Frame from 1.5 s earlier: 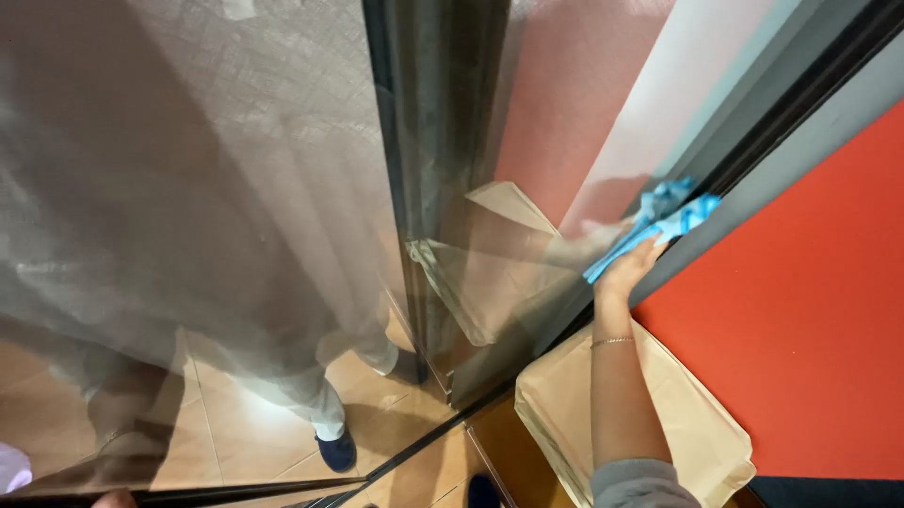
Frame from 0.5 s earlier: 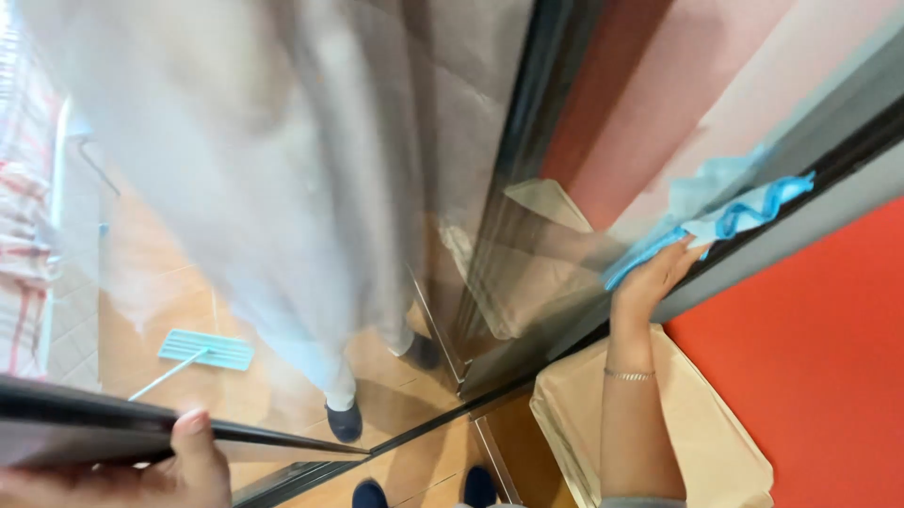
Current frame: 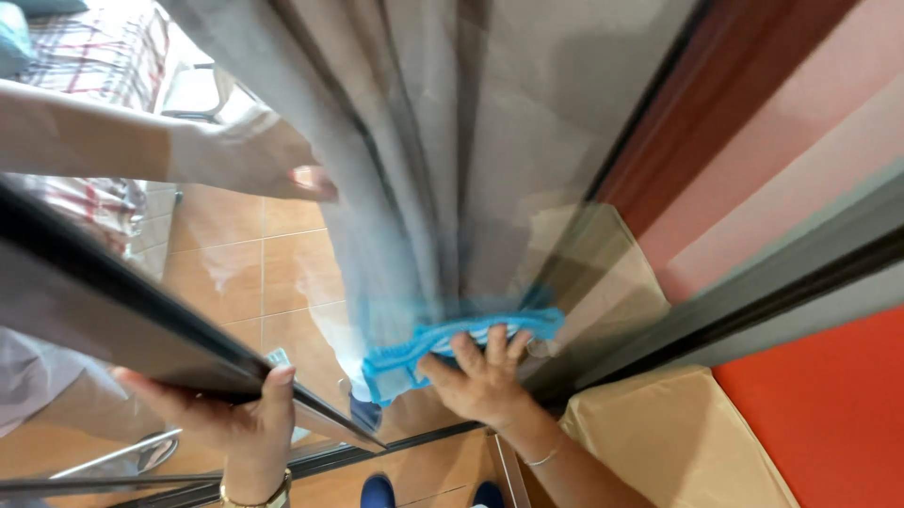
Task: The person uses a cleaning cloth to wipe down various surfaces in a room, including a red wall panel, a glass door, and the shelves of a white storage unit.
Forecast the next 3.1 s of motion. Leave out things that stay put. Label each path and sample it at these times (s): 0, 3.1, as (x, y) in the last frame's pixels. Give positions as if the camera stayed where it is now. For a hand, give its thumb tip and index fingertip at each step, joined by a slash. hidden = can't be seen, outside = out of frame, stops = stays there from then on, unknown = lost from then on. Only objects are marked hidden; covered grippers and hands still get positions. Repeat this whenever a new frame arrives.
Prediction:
blue and white striped cleaning cloth: (459, 347) (705, 292)
left hand: (281, 371)/(131, 379) (521, 314)/(562, 311)
right hand: (419, 363)/(420, 356) (673, 298)/(730, 286)

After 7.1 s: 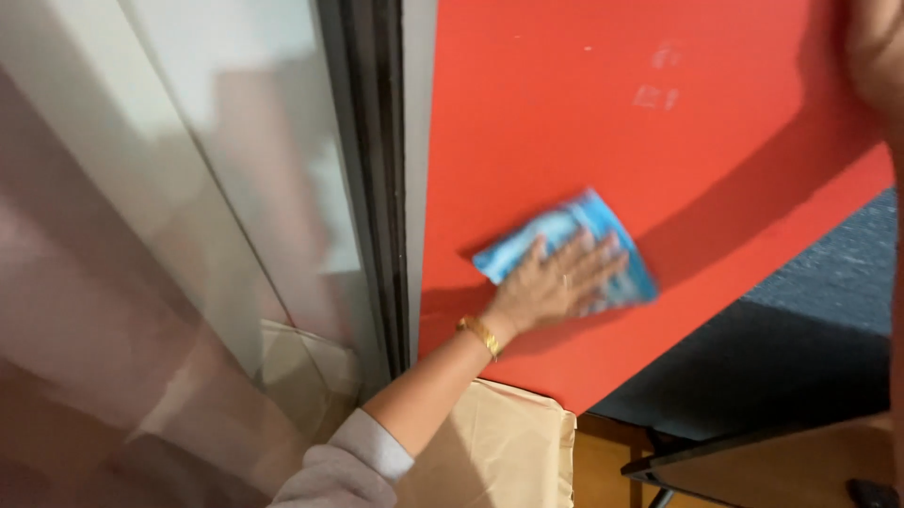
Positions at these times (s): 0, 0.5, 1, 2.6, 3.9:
blue and white striped cleaning cloth: (568, 257) (561, 222) (570, 169) hidden (634, 244)
left hand: (609, 289)/(623, 252) (610, 264)/(632, 218) (617, 192)/(624, 135) (642, 86)/(609, 17) (643, 89)/(634, 11)

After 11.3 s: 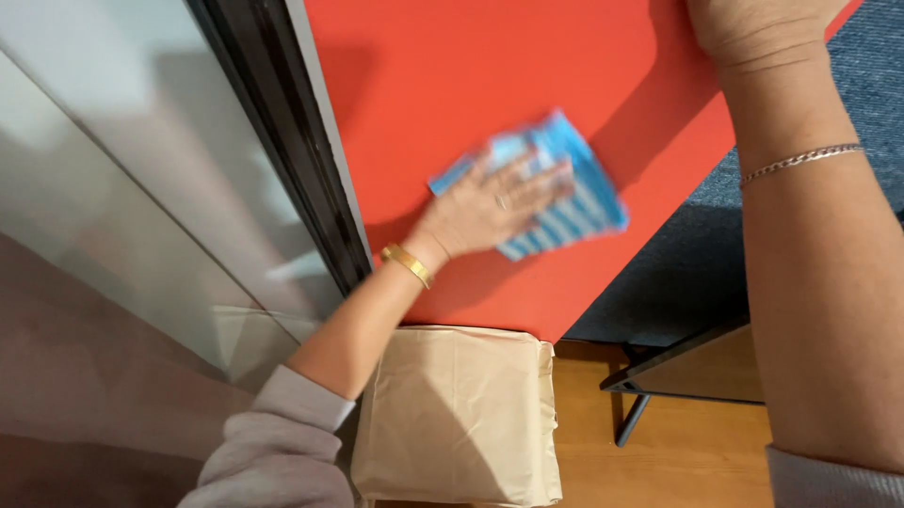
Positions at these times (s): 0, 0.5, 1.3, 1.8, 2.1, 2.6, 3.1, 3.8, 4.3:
blue and white striped cleaning cloth: (537, 186) (586, 105) outside outside (600, 116) (648, 50) (693, 32) (674, 88) (740, 43)
left hand: (549, 219)/(575, 180) outside outside outside outside outside (515, 3)/outside (511, 2)/outside outside

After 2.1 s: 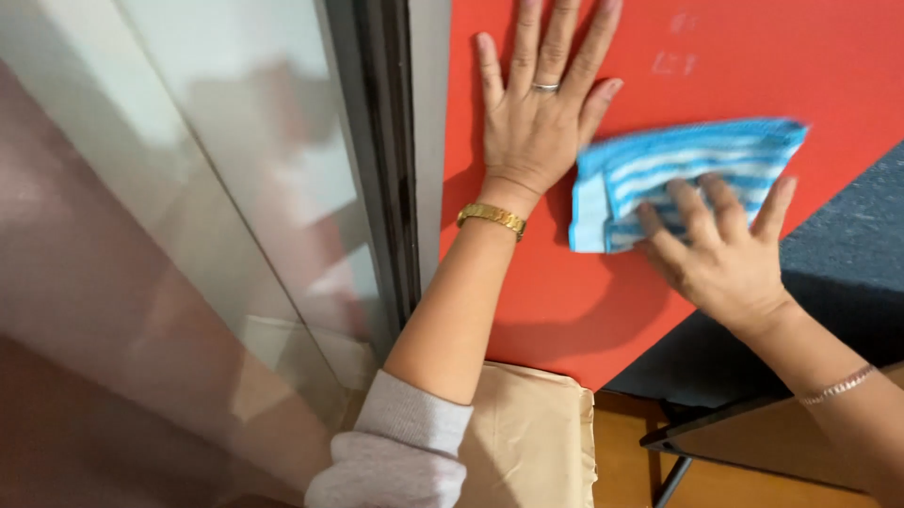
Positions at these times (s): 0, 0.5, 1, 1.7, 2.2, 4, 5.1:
blue and white striped cleaning cloth: (681, 181) (731, 128) (781, 118) (755, 162) (826, 131) hidden (686, 141)
left hand: (624, 79)/(610, 11) (627, 78)/(615, 19) (615, 81)/(597, 27) (608, 78)/(591, 22) (610, 75)/(589, 21) (601, 75)/(584, 20) (581, 67)/(585, 21)
right hand: (664, 222)/(659, 199) (650, 214)/(663, 156) (679, 174)/(734, 97) (672, 229)/(696, 179) (747, 180)/(803, 107) unknown

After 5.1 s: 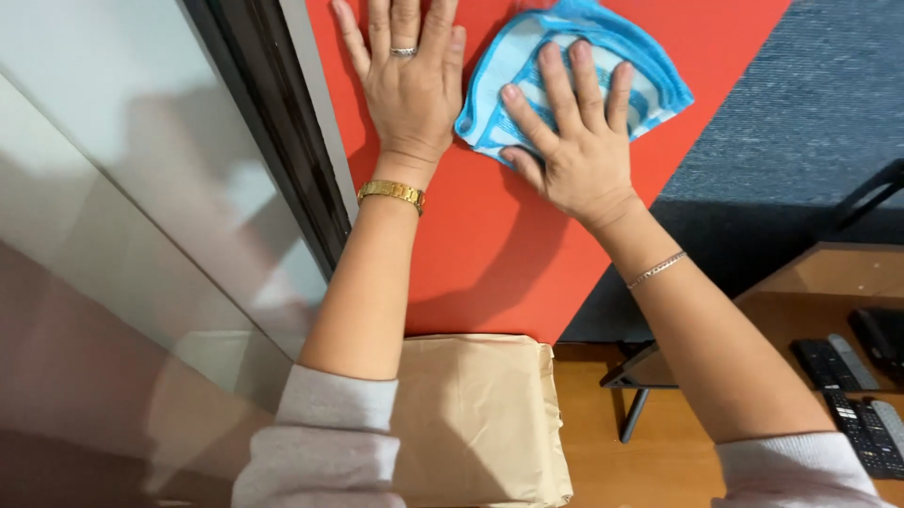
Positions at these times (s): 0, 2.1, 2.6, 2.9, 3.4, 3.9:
blue and white striped cleaning cloth: (571, 85) (430, 77) (495, 219) (443, 111) (434, 129) (416, 154)
left hand: (463, 23)/outside (472, 90)/(407, 31) (490, 224)/(514, 197) (493, 119)/(428, 62) (467, 167)/(445, 106) outside

